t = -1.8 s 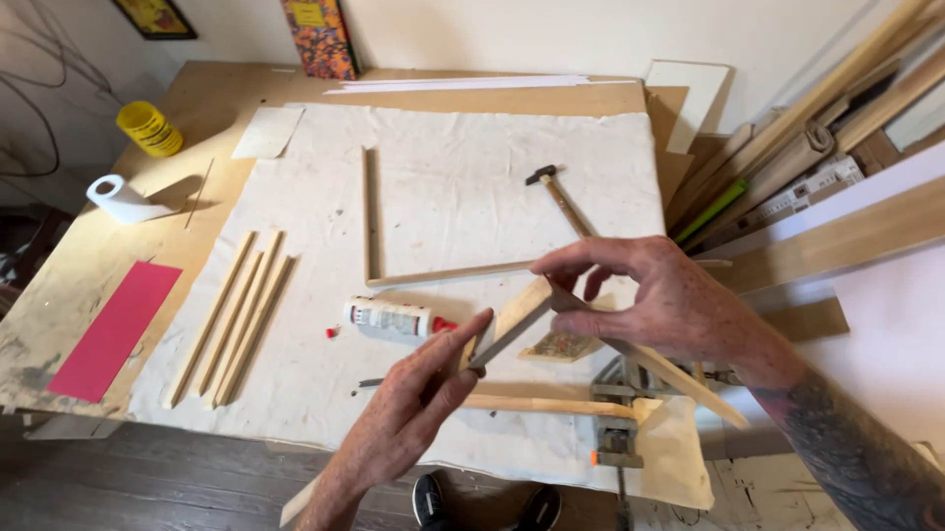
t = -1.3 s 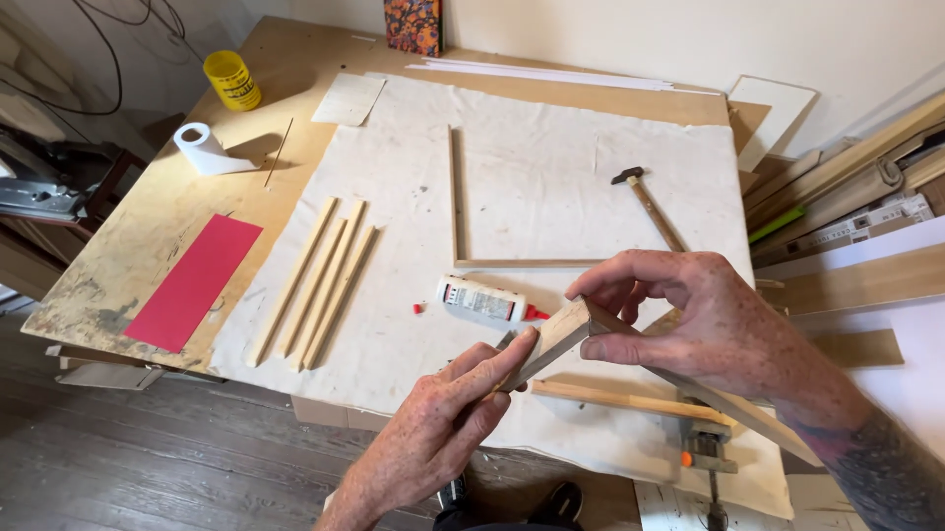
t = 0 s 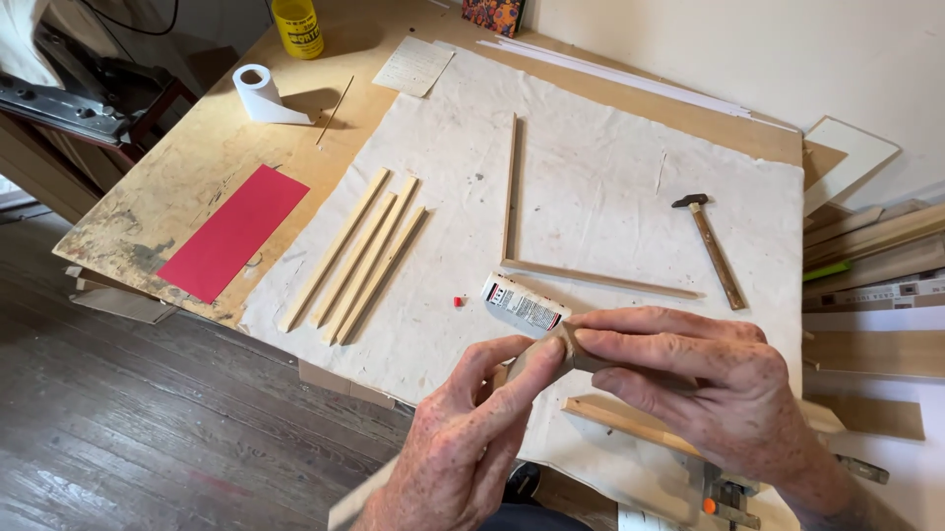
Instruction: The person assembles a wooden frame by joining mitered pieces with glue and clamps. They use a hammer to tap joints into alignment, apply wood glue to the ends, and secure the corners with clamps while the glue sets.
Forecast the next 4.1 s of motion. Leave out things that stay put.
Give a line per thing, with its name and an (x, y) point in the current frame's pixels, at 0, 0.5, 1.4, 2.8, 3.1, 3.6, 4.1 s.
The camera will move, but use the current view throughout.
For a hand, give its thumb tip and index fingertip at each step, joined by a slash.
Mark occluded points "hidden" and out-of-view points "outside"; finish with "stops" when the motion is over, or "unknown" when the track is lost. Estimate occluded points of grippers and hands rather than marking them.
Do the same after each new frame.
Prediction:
L-shaped wooden frame half: (570, 345) (561, 332) (568, 341) (530, 338) (507, 341) (425, 321) (431, 302)
left hand: (519, 402)/(551, 349) (516, 389)/(546, 338) (518, 387)/(541, 335) (487, 395)/(510, 349) (464, 392)/(482, 349) (359, 425)/(342, 402) (378, 410)/(363, 397)
right hand: (600, 383)/(582, 340) (587, 366)/(573, 321) (588, 370)/(576, 327) (544, 374)/(532, 344) (516, 369)/(502, 342) (365, 409)/(342, 405) (372, 397)/(359, 398)

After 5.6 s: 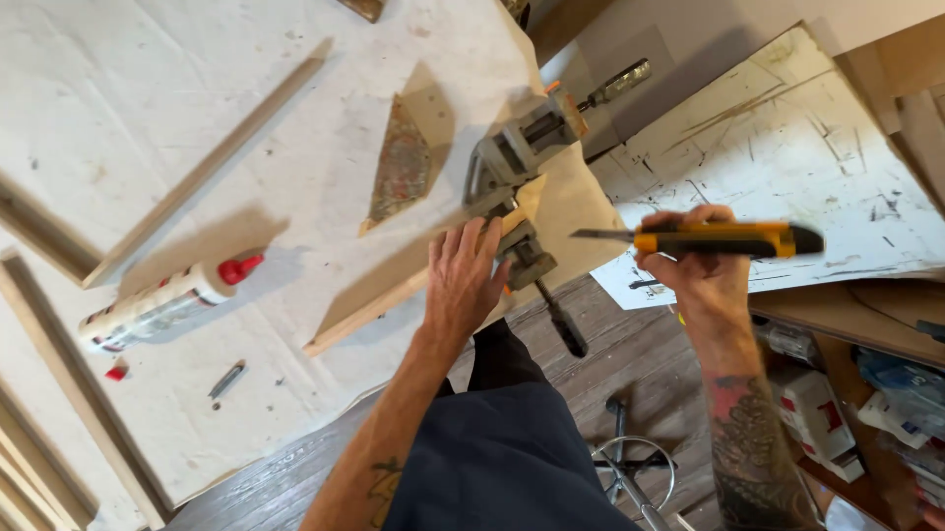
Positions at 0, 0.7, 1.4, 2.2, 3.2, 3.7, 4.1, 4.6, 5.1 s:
white glue bottle with red nozzle: (162, 305) (162, 305) (162, 305) (162, 305) (162, 305) (162, 305) (162, 305) (185, 240) (488, 39)
yellow and black utility knife: (709, 239) (600, 221) (589, 229) (581, 258) (205, 446) (201, 415) stops
left hand: (501, 263)/(495, 225) (504, 256)/(501, 217) (504, 257)/(500, 220) (504, 307)/(491, 300) outside outside/(127, 506) (137, 405)/(137, 393) outside (150, 134)/(101, 105)
right hand: (637, 259)/(684, 223) (551, 204)/(557, 193) (551, 214)/(540, 197) (553, 269)/(544, 255) (212, 436)/(190, 446) (204, 423)/(192, 416) (254, 297)/(245, 243) (206, 274)/(212, 230) (506, 62)/(486, 64)

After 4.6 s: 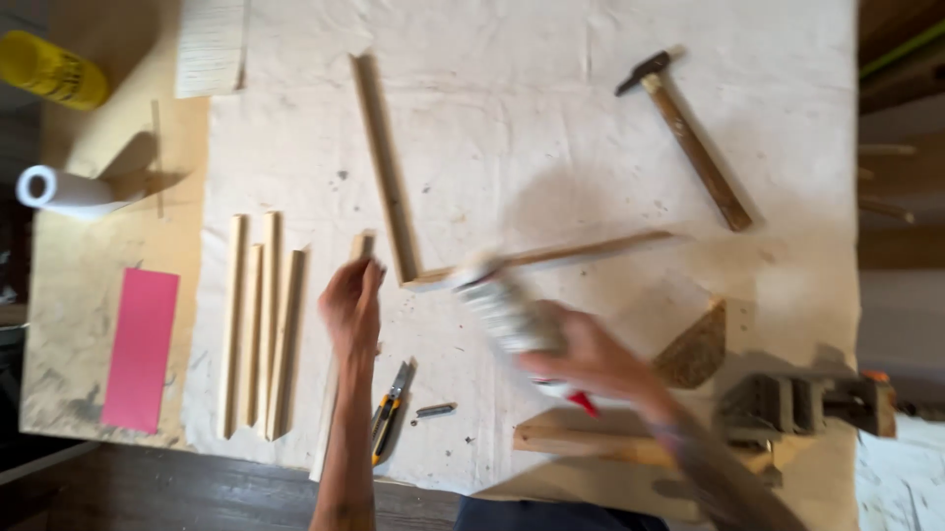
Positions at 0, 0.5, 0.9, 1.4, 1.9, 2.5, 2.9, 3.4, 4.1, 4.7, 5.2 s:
L-shaped wooden frame half: (409, 282) (409, 282) (400, 284) (418, 286) (423, 291) (426, 288) (426, 289) (428, 290) (424, 297) (433, 288) (434, 286)
white glue bottle with red nozzle: (515, 323) (925, 379) (912, 347) (905, 309) (850, 234) (809, 213) (809, 213) outside outside (859, 217) (814, 208)
left hand: (376, 264)/(373, 259) (512, 213)/(500, 182) (396, 236)/(374, 225) (386, 251)/(385, 242) (389, 276)/(382, 274) (394, 280)/(386, 276) (396, 283)/(386, 276) (394, 284)/(386, 278) (393, 286)/(382, 278) (398, 280)/(390, 276) (400, 283)/(392, 276)
right hand: (526, 367)/(531, 323) outside/(876, 366) (926, 383)/(856, 338) (835, 322)/(889, 291) (805, 241)/(836, 255) (767, 225)/(777, 217) (768, 223)/(784, 211) (936, 261)/outside (895, 275)/outside (835, 216)/(829, 210) (789, 212)/(809, 198)

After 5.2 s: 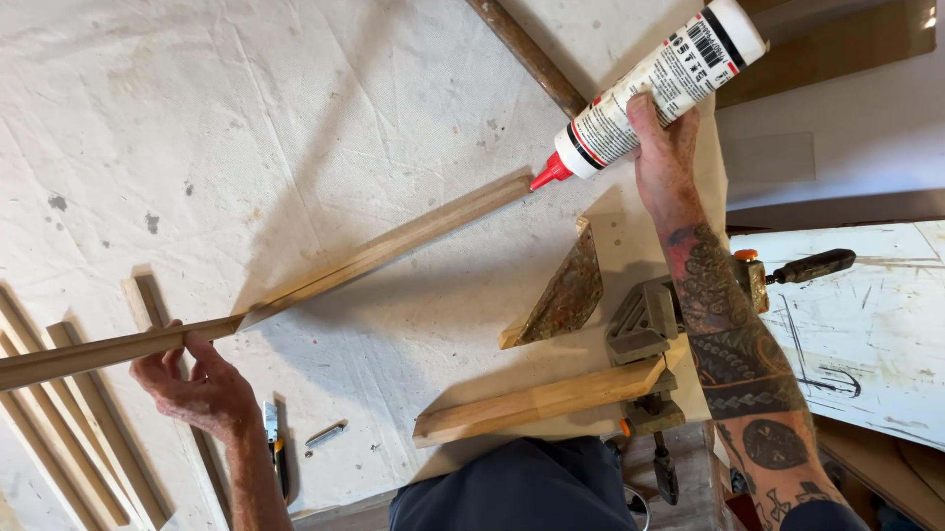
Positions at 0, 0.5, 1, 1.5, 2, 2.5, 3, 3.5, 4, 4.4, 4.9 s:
L-shaped wooden frame half: (241, 322) (241, 324) (242, 321) (242, 321) (238, 322) (189, 367) (103, 426) (94, 435) (95, 437) (105, 434) (70, 446)
white glue bottle with red nozzle: (656, 89) (647, 93) (645, 87) (654, 88) (700, 56) hidden hidden hidden hidden outside (296, 92)
left hand: (186, 339)/(165, 340) (181, 341)/(165, 338) (185, 339)/(164, 340) (183, 339)/(164, 338) (187, 336)/(159, 339) (147, 339)/(108, 332) (55, 398)/outside (53, 402)/outside (48, 408)/outside (54, 408)/(5, 397) (35, 421)/outside
right hand: (630, 103)/(650, 73) (623, 104)/(660, 69) (619, 100)/(649, 69) (626, 103)/(656, 67) (701, 59)/(683, 27) unknown

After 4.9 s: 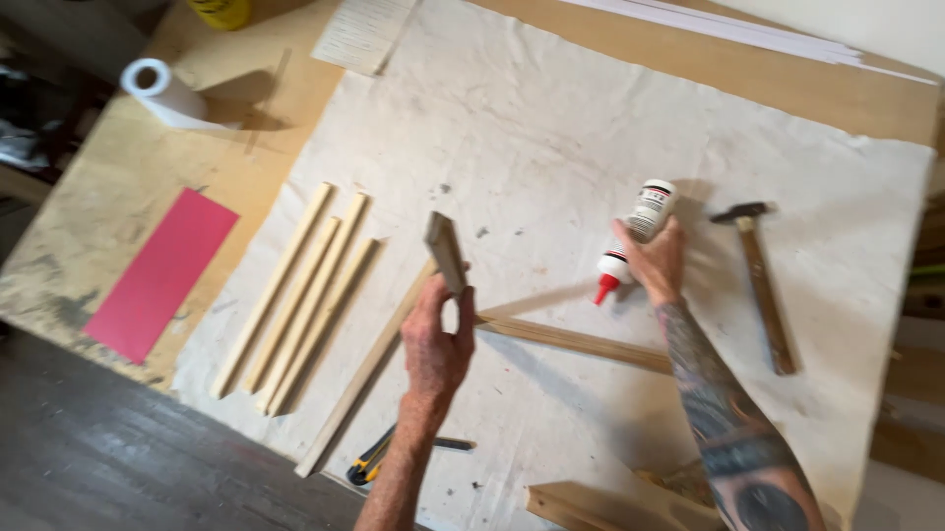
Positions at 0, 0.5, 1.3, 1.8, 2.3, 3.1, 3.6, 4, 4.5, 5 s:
L-shaped wooden frame half: (475, 317) (457, 285) stops
right hand: (611, 227)/(665, 216) (444, 310)/(451, 203) (452, 350)/(438, 232) (477, 355)/(447, 231) (465, 353)/(446, 216) (507, 368)/(458, 235) (514, 342)/(468, 224) (498, 351)/(459, 227) (508, 372)/(458, 242) (490, 378)/(452, 262)

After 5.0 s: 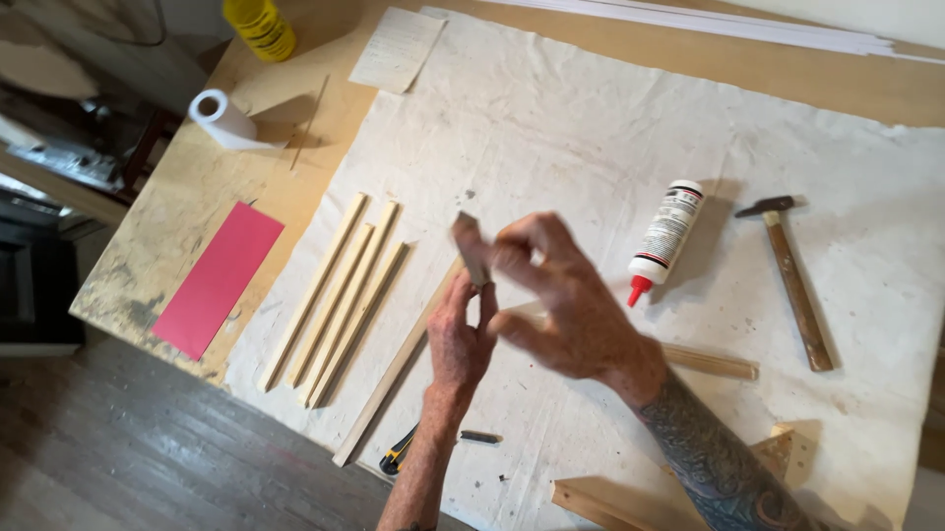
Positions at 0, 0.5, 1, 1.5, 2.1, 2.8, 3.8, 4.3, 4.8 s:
L-shaped wooden frame half: (481, 282) (535, 317) stops
right hand: (501, 338)/(470, 241) (760, 412)/(773, 381) (739, 403)/(757, 374) (737, 402)/(754, 378) (728, 393)/(745, 367) (734, 392)/(746, 367) (738, 401)/(745, 387) stops

